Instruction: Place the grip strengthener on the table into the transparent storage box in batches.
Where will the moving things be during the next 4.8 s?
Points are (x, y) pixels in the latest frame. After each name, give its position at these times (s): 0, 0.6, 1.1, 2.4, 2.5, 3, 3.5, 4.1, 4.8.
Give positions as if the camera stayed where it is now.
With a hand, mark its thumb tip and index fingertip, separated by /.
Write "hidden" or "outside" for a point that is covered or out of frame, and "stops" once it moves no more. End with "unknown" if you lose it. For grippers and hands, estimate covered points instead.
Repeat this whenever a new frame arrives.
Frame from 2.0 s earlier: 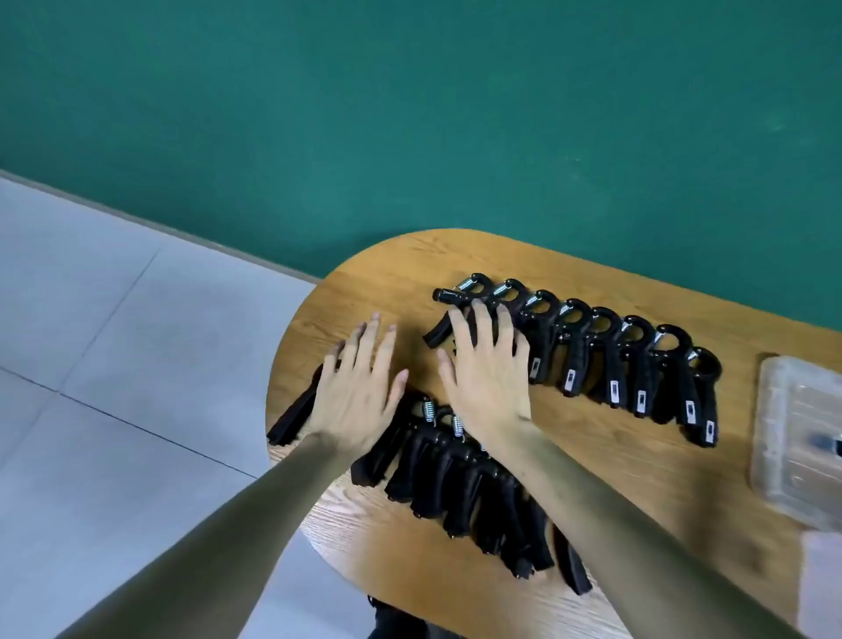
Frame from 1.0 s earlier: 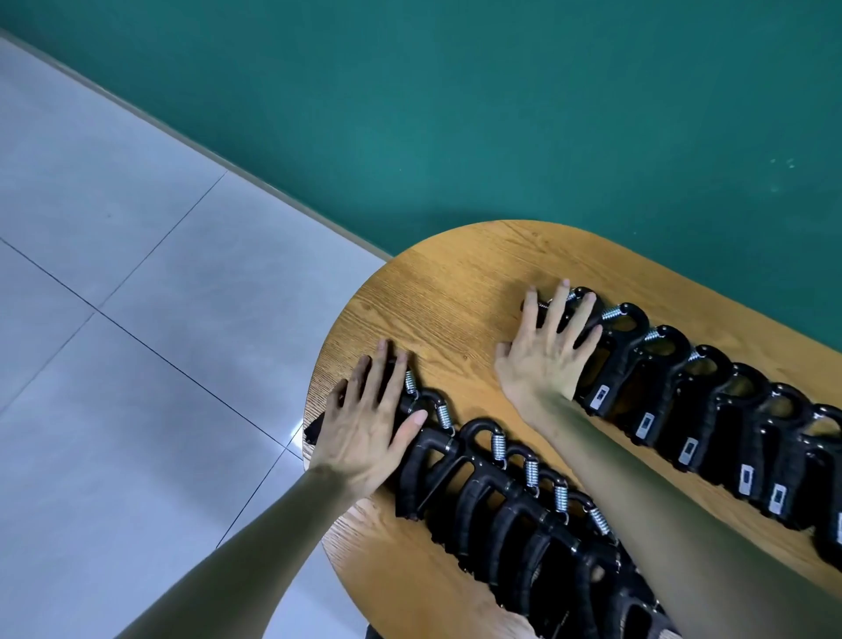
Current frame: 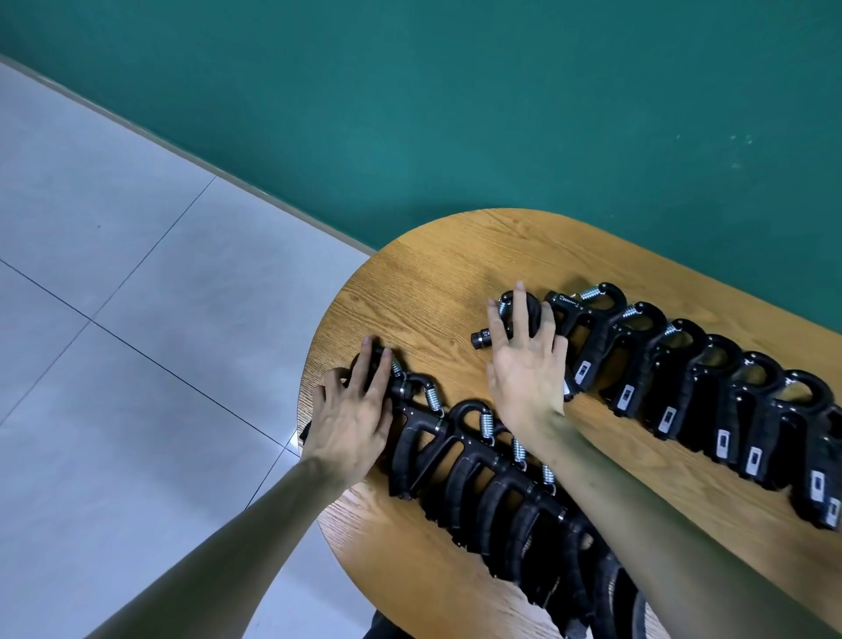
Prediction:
black grip strengthener: (520, 339) (623, 445) outside outside outside outside outside outside outside
black grip strengthener: (351, 399) (410, 415) (651, 553) outside outside outside outside outside outside
left hand: (388, 399)/(380, 344) (436, 423)/(436, 357) (662, 550)/(669, 470) outside outside outside outside outside outside
right hand: (505, 367)/(501, 299) (587, 479)/(610, 393) outside outside outside outside outside outside outside

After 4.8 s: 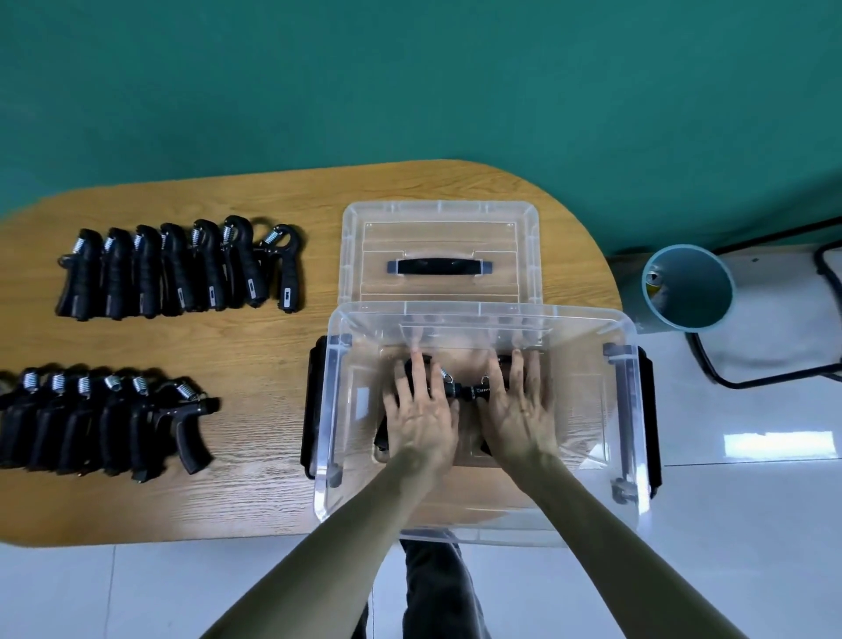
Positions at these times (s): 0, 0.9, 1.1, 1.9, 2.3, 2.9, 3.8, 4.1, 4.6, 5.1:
black grip strengthener: (80, 273) (80, 273) (80, 273) (80, 273) (80, 273) (80, 273) (77, 294) (65, 313) (77, 320) (181, 310)
black grip strengthener: outside outside outside outside outside outside outside outside outside (48, 341)
left hand: (454, 397)/(432, 355) (122, 360)/(81, 285) outside outside outside outside outside outside outside (74, 348)/(39, 293)
right hand: (483, 427)/(499, 360) (173, 358)/(207, 271) (42, 354)/(68, 269) outside outside (54, 299)/(57, 257) (79, 320)/(47, 273) (74, 341)/(39, 289) (93, 351)/(46, 294) (195, 350)/(146, 272)

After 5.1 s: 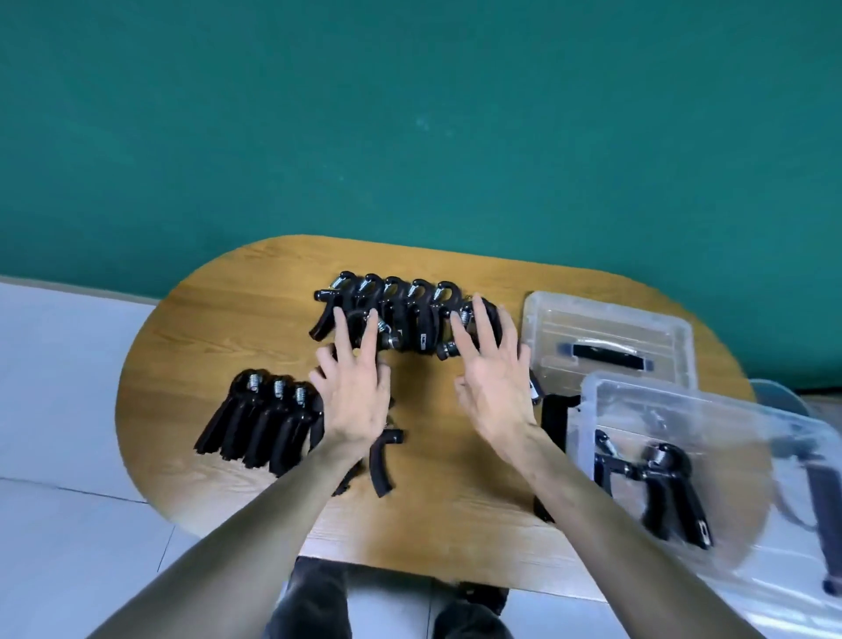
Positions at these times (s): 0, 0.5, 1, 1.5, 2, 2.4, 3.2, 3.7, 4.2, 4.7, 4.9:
black grip strengthener: (485, 350) (684, 401) (769, 463) (713, 490) (677, 488) stops
black grip strengthener: (355, 353) (583, 390) (690, 445) (647, 474) (614, 473) (611, 470) (604, 472) stops
left hand: (375, 363)/(368, 315) (593, 402)/(604, 338) (693, 454)/(708, 396) (653, 480)/(651, 423) (625, 479)/(615, 429) (604, 482)/(609, 427) (633, 464)/(611, 418) (645, 390)/(626, 349) (399, 351)/(392, 308) (264, 369)/(260, 339) (256, 373)/(248, 344)
right hand: (471, 384)/(461, 317) (662, 443)/(681, 359) (753, 507)/(776, 425) (704, 513)/(719, 447) (672, 500)/(680, 446) (678, 502)/(674, 446) (663, 494)/(674, 445) (661, 403)/(668, 359) (432, 353)/(445, 312) (313, 348)/(336, 313) (305, 340)/(325, 308)

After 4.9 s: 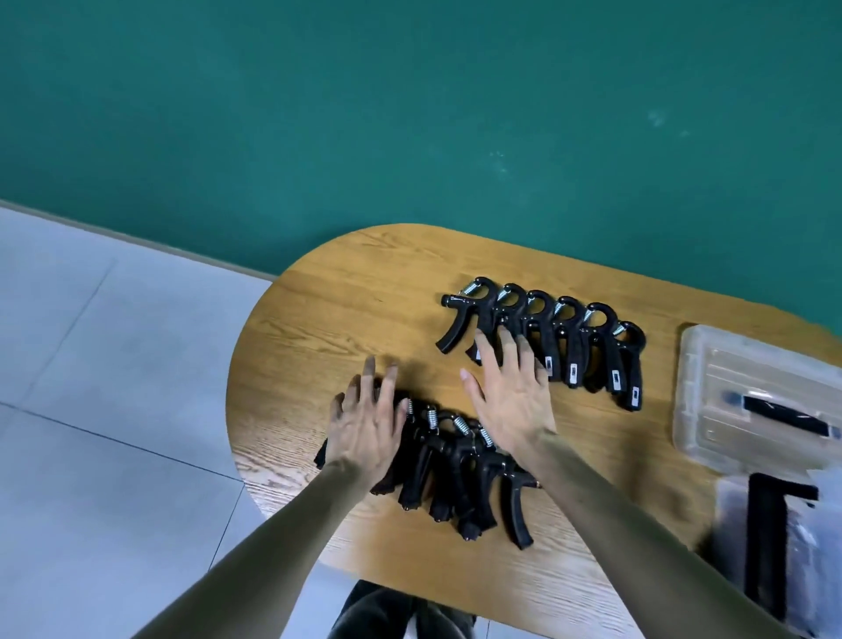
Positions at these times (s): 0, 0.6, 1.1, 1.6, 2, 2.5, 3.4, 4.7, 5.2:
black grip strengthener: (471, 314) (471, 314) (467, 321) (471, 342) (491, 357) (658, 417) outside (840, 578) (821, 567)
black grip strengthener: (355, 428) (355, 428) (348, 429) (349, 427) (346, 431) (506, 441) outside (806, 562) (805, 568)
left hand: (404, 397)/(390, 358) (398, 413)/(371, 372) (373, 435)/(358, 392) (371, 429)/(360, 389) (372, 429)/(355, 386) (538, 451)/(525, 399) outside (801, 571)/outside (818, 570)/(841, 511)
right hand: (467, 368)/(485, 328) (440, 324)/(458, 285) (436, 350)/(447, 295) (467, 370)/(450, 318) (480, 381)/(465, 330) (659, 459)/(653, 388) outside outside outside

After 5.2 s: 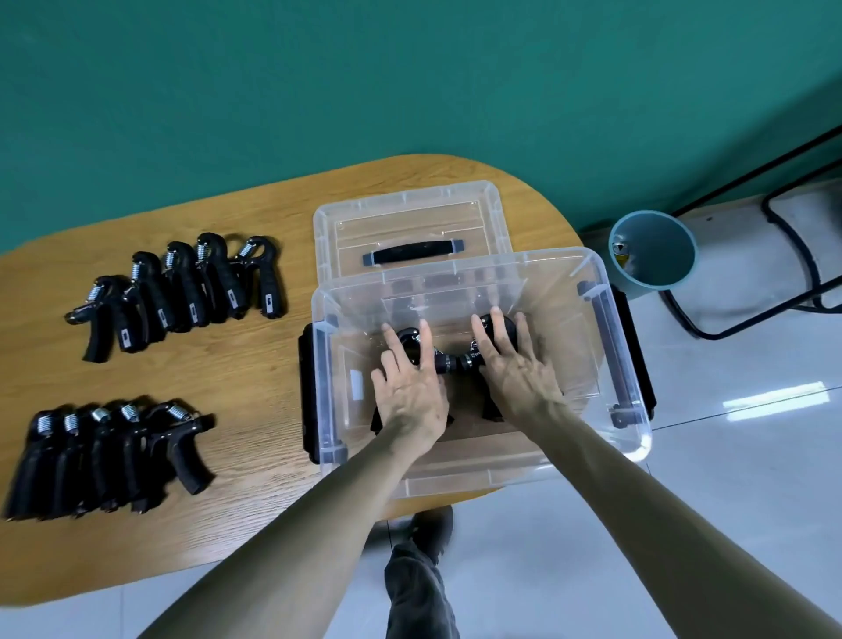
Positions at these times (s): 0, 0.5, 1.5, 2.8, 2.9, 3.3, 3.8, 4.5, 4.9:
black grip strengthener: (111, 316) (111, 316) (111, 316) (80, 322) (71, 331) (78, 340) (79, 356) (27, 366) (88, 333)
black grip strengthener: (34, 461) (34, 461) (34, 461) (34, 461) (34, 461) (34, 461) (27, 464) outside outside
left hand: (431, 374)/(419, 316) (372, 312)/(366, 267) outside (39, 452)/(18, 421) (41, 452)/(19, 421) (40, 454)/(20, 423) (56, 465)/(10, 424) outside (32, 412)/outside
right hand: (496, 369)/(480, 313) (408, 308)/(403, 252) (7, 376)/(21, 327) (81, 356)/(69, 315) (79, 368)/(60, 324) (82, 360)/(57, 318) (88, 373)/(57, 338) (52, 384)/(10, 339) (108, 352)/(63, 291)

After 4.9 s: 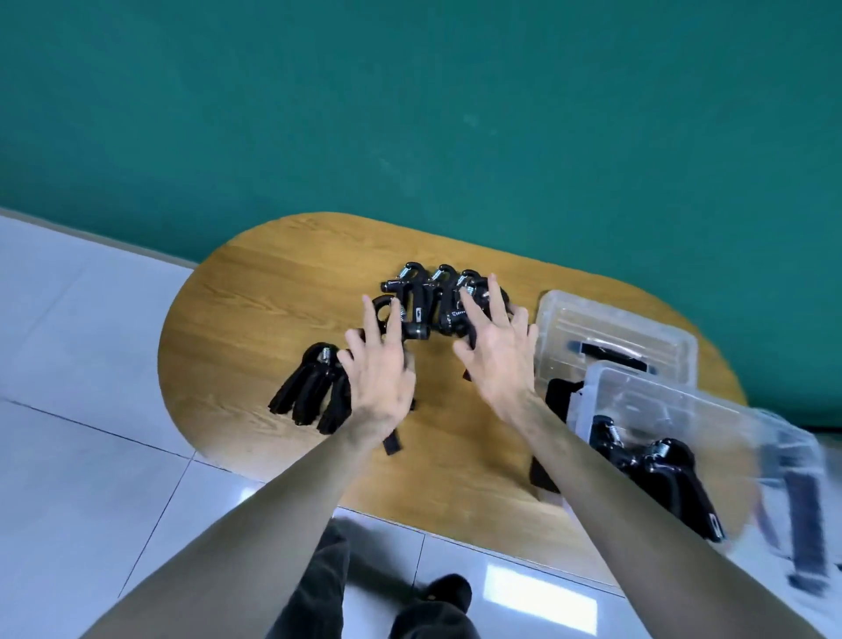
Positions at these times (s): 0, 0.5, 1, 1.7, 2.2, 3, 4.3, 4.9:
black grip strengthener: (487, 327) (716, 423) (768, 505) (697, 485) (693, 481) (701, 479) hidden hidden
black grip strengthener: (382, 340) (576, 387) (648, 449) (609, 451) (612, 451) (626, 457) hidden hidden
left hand: (397, 350)/(388, 301) (589, 402)/(593, 343) (658, 461)/(668, 411) (615, 464)/(630, 417) (602, 471)/(637, 418) (614, 389)/(612, 350) (326, 360)/(331, 335) (324, 364)/(315, 336)
right hand: (468, 339)/(466, 290) (666, 427)/(685, 374) (724, 509)/(741, 462) (678, 493)/(685, 446) (677, 488)/(685, 441) (642, 388)/(643, 350) (371, 309)/(382, 282) (385, 316)/(392, 275)

